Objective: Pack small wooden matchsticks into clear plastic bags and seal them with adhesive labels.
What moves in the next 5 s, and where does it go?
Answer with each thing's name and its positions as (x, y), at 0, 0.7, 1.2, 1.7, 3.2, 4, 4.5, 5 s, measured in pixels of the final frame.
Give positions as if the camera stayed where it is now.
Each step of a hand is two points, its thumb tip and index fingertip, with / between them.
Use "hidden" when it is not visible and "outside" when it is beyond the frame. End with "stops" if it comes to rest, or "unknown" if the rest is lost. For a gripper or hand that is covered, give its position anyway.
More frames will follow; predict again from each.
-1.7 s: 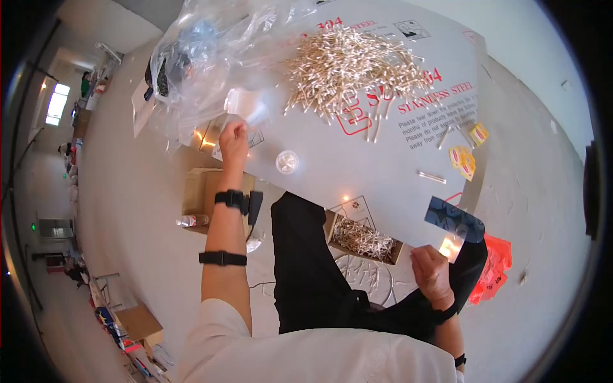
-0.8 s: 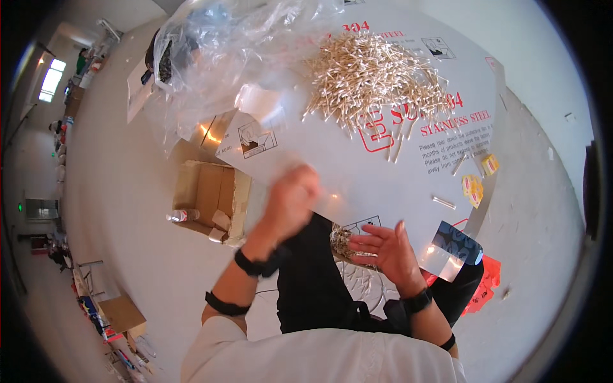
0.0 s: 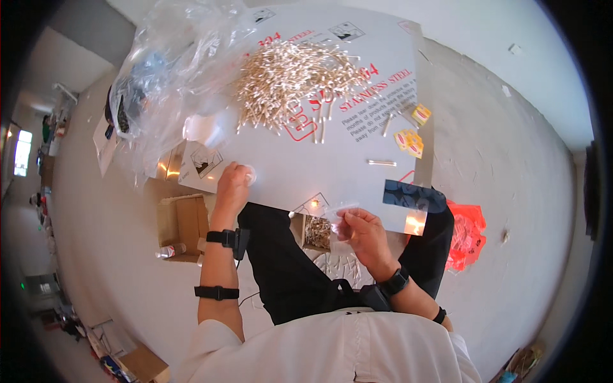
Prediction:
small clear plastic bag: (339, 218) (380, 230) (393, 242) (399, 242) (447, 198) (439, 199) (429, 198) (435, 200)
left hand: (245, 176)/(246, 174) (359, 227)/(351, 226) (386, 237)/(379, 235) (392, 231)/(385, 235) (434, 187)/(439, 186) (425, 184)/(429, 181) (413, 184)/(417, 182) (330, 161)/(330, 155)
right hand: (348, 214)/(339, 214) (387, 222)/(396, 219) (390, 236)/(388, 238) (397, 237)/(395, 241) (434, 200)/(432, 200) (419, 203)/(418, 206) (400, 204)/(404, 214) (395, 199)/(402, 190)

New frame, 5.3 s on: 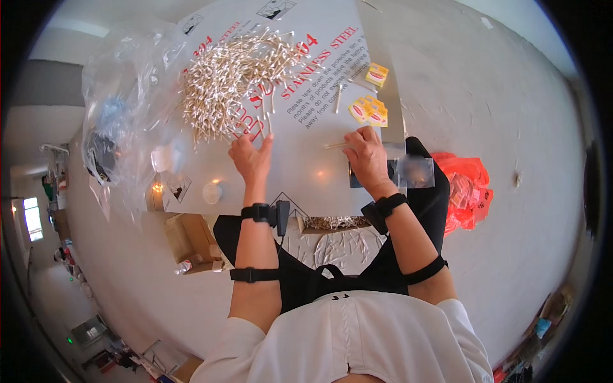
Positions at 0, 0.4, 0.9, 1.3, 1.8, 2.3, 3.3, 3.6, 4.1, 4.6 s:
pair of wooden cotton swabs: (336, 146) (325, 174) (318, 169) stops
left hand: (268, 138)/(253, 136) (302, 150)/(297, 148) (275, 110)/(267, 113) (309, 223)/(306, 220) (299, 134)/(294, 125) (237, 116)/(221, 107) (267, 124)/(250, 107) (288, 141)/(274, 123) (304, 146)/(301, 130) (309, 132)/(300, 111)
right hand: (347, 151)/(348, 139) (334, 175)/(335, 171) (328, 173)/(329, 169) stops

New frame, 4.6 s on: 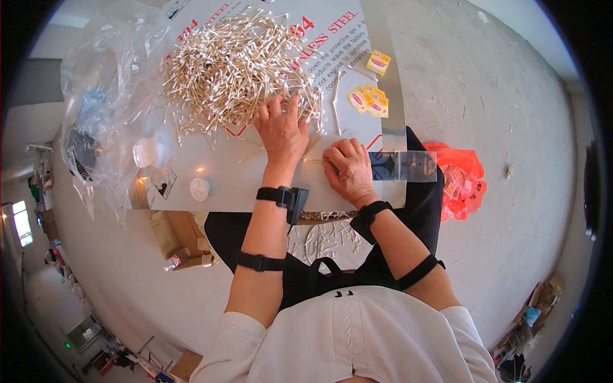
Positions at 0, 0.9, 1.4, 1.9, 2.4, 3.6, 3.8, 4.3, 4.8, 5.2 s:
bunch of wooden cotton swabs: hidden hidden (318, 155) (314, 152) (317, 150) (333, 161) (329, 163) (333, 169) (326, 172) (330, 168)
left hand: (303, 121)/(295, 98) (315, 121)/(311, 121) (310, 173)/(310, 171) (282, 174)/(276, 166) (296, 127)/(292, 115) (320, 156)/(321, 148) (321, 165)/(320, 157) (326, 137)/(316, 133) (307, 137)/(303, 133) (313, 148)/(308, 135)
right hand: (328, 163)/(329, 159) (328, 164)/(327, 158) (329, 160)/(329, 156) (328, 161)/(327, 156) (328, 161)/(327, 158) (335, 176)/(340, 154) (338, 173)/(342, 151) (340, 173)/(345, 161) (341, 173)/(345, 162) (352, 135)/(356, 127)

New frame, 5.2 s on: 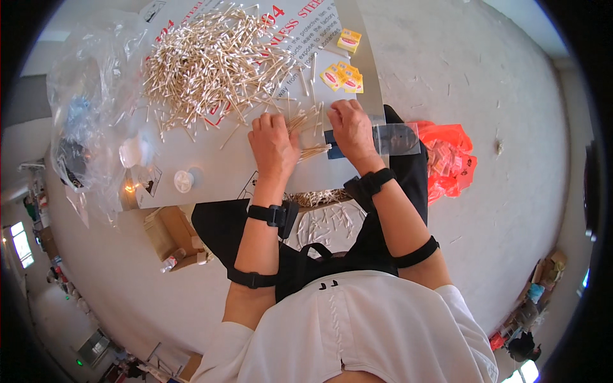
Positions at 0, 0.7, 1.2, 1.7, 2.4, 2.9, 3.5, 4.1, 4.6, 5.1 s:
bunch of wooden cotton swabs: (309, 149) (314, 141) (311, 141) (316, 134) (313, 138) (315, 139) (312, 140) (317, 136) (318, 140) (322, 143)
left hand: (291, 131)/(284, 119) (300, 139)/(303, 130) (326, 152)/(309, 119) (333, 153)/(314, 118) (293, 125)/(288, 107) (322, 157)/(308, 134) (288, 149)/(272, 128) (328, 152)/(312, 118) (327, 158)/(315, 122) (330, 164)/(320, 127)
right hand: (329, 115)/(333, 107) (322, 105)/(326, 106) (330, 116)/(328, 113) (339, 114)/(335, 98) (324, 112)/(322, 99) (322, 108)/(325, 101) (323, 132)/(326, 129) (343, 113)/(347, 112) (333, 94)/(336, 89) (341, 81)/(343, 72)

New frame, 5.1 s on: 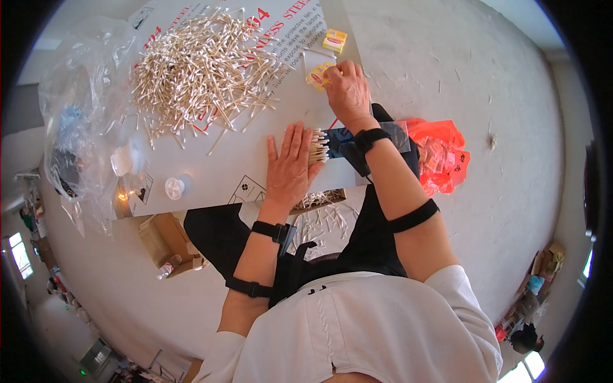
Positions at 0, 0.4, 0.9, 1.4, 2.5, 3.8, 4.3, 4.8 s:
left hand: (319, 166)/(309, 129) (322, 166)/(302, 130) (329, 165)/(309, 128) (293, 136)/(277, 112) (300, 142)/(300, 135) (328, 182)/(316, 143) (291, 148)/(271, 125) (277, 125)/(270, 103)
right hand: (329, 82)/(330, 73) (311, 129)/(310, 125) (339, 138)/(334, 123) (329, 124)/(326, 106) (326, 162)/(326, 161) (351, 162)/(350, 155) (334, 137)/(331, 120) (325, 119)/(321, 105)

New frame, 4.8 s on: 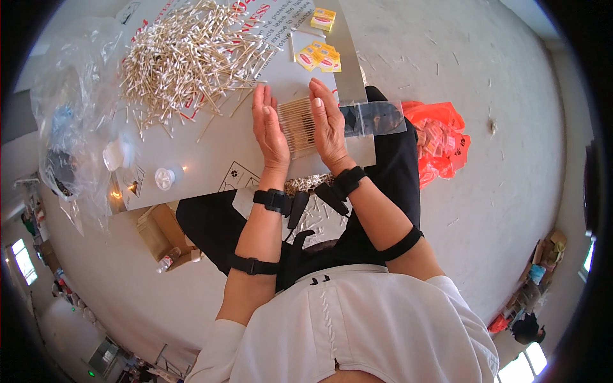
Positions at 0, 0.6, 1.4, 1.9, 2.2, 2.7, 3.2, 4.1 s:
left hand: (265, 106)/(258, 85) (311, 144)/(290, 107) (317, 155)/(301, 114) (285, 140)/(257, 113) (280, 131)/(262, 105) (259, 109)/(253, 86) (267, 128)/(246, 105) (318, 161)/(298, 125)
right hand: (316, 99)/(311, 85) (336, 106)/(327, 95) (338, 100)/(326, 87) (337, 122)/(331, 105) (327, 123)/(323, 104) (321, 94)/(313, 81) (345, 98)/(338, 91) (333, 139)/(335, 133)

